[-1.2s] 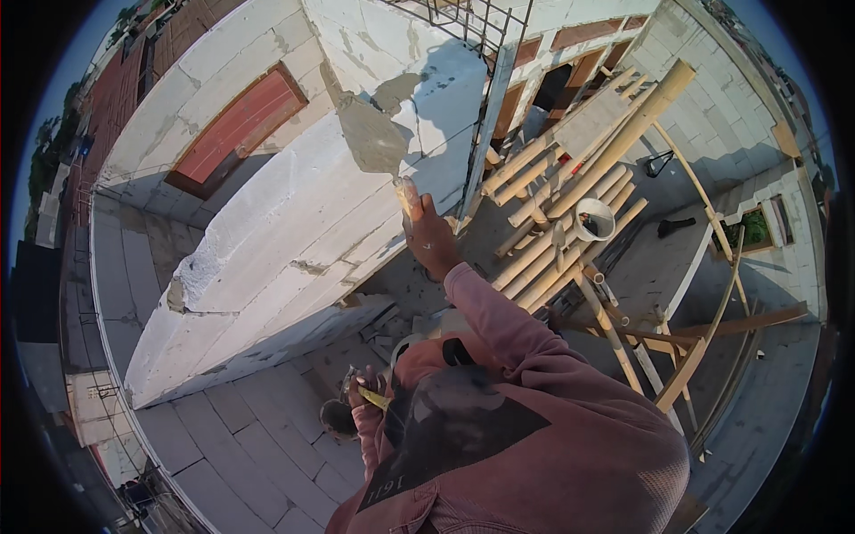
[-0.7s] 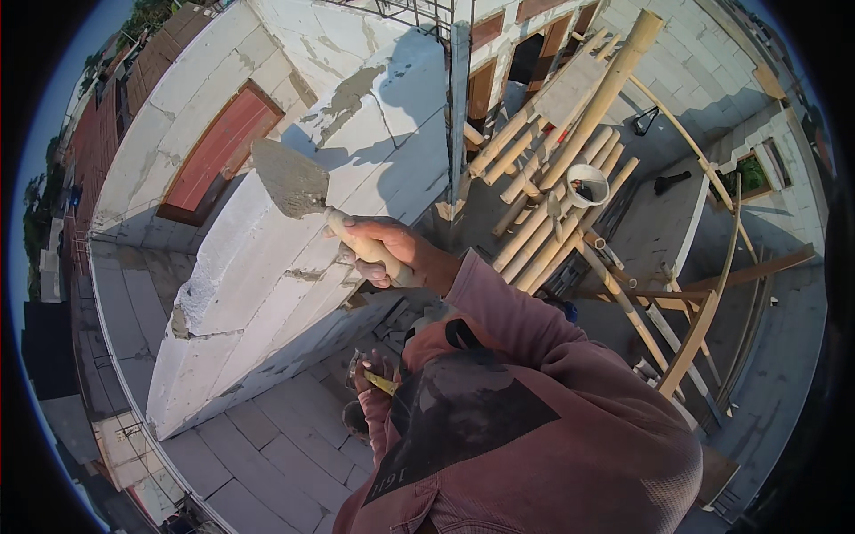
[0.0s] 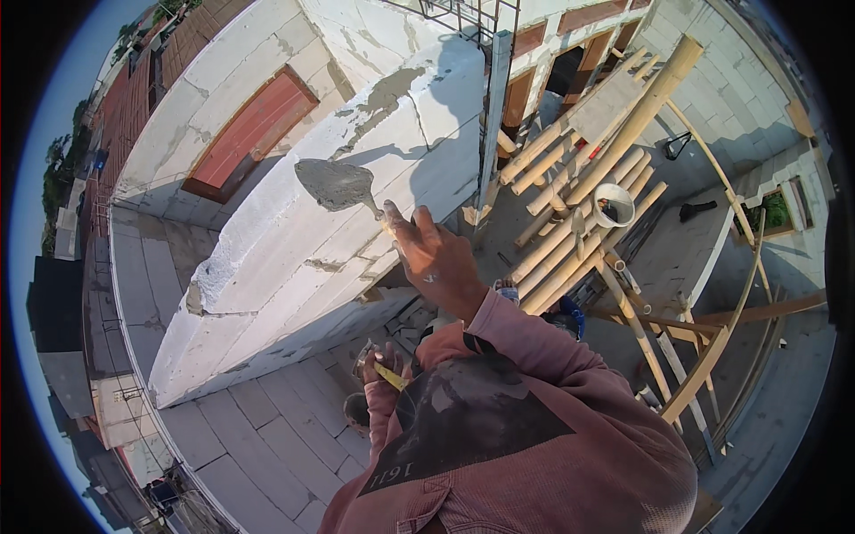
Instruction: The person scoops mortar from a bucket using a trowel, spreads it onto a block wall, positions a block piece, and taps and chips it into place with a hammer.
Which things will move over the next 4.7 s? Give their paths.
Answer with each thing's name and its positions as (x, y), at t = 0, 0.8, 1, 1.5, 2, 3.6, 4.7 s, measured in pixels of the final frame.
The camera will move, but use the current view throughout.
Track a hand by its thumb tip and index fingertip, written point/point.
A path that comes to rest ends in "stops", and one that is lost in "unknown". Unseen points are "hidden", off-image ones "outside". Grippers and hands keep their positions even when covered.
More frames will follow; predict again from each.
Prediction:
pointed masonry trowel: (357, 196) (467, 84) (414, 107) (463, 131) (401, 301) (432, 337) (592, 268)
yellow-handled claw hammer: (383, 370) (392, 378) (390, 376) (387, 365) (424, 387) (337, 433) (280, 211)
left hand: (372, 351)/(377, 356) (374, 358)/(380, 362) (374, 353)/(379, 356) (373, 345)/(379, 347) (403, 383)/(405, 376) (327, 422)/(331, 414) (284, 179)/(269, 182)
right hand: (404, 248)/(395, 211) (482, 86)/(483, 104) (444, 107)/(442, 126) (495, 128)/(499, 153) (433, 295)/(435, 297) (448, 345)/(465, 341) (603, 288)/(583, 298)

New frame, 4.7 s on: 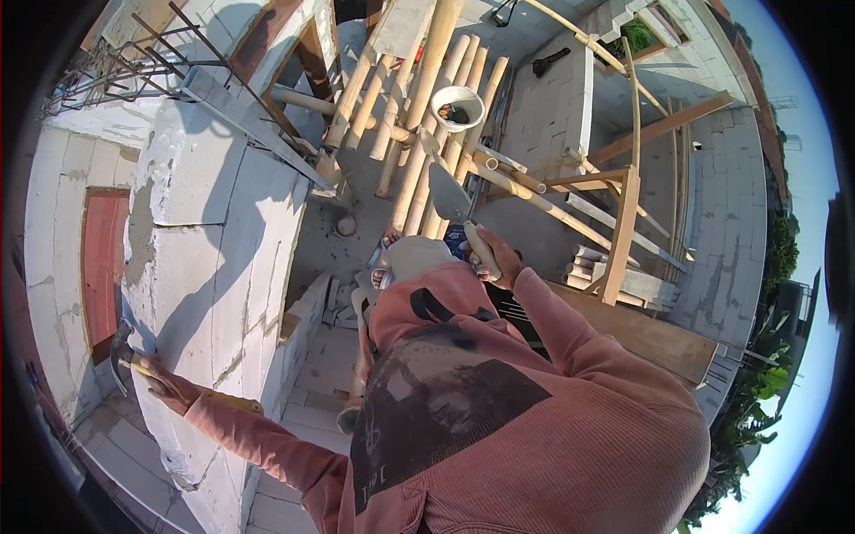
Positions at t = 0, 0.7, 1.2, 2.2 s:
pointed masonry trowel: (460, 214) (414, 94) outside (236, 36)
yellow-handled claw hammer: (163, 376) (172, 388) (189, 411) (210, 430)
left hand: (143, 358)/(138, 355) (136, 363)/(147, 356) (143, 398)/(151, 395) (154, 410)/(154, 403)
right hand: (482, 228)/(466, 249) (457, 123)/(457, 116) outside (270, 71)/(255, 83)

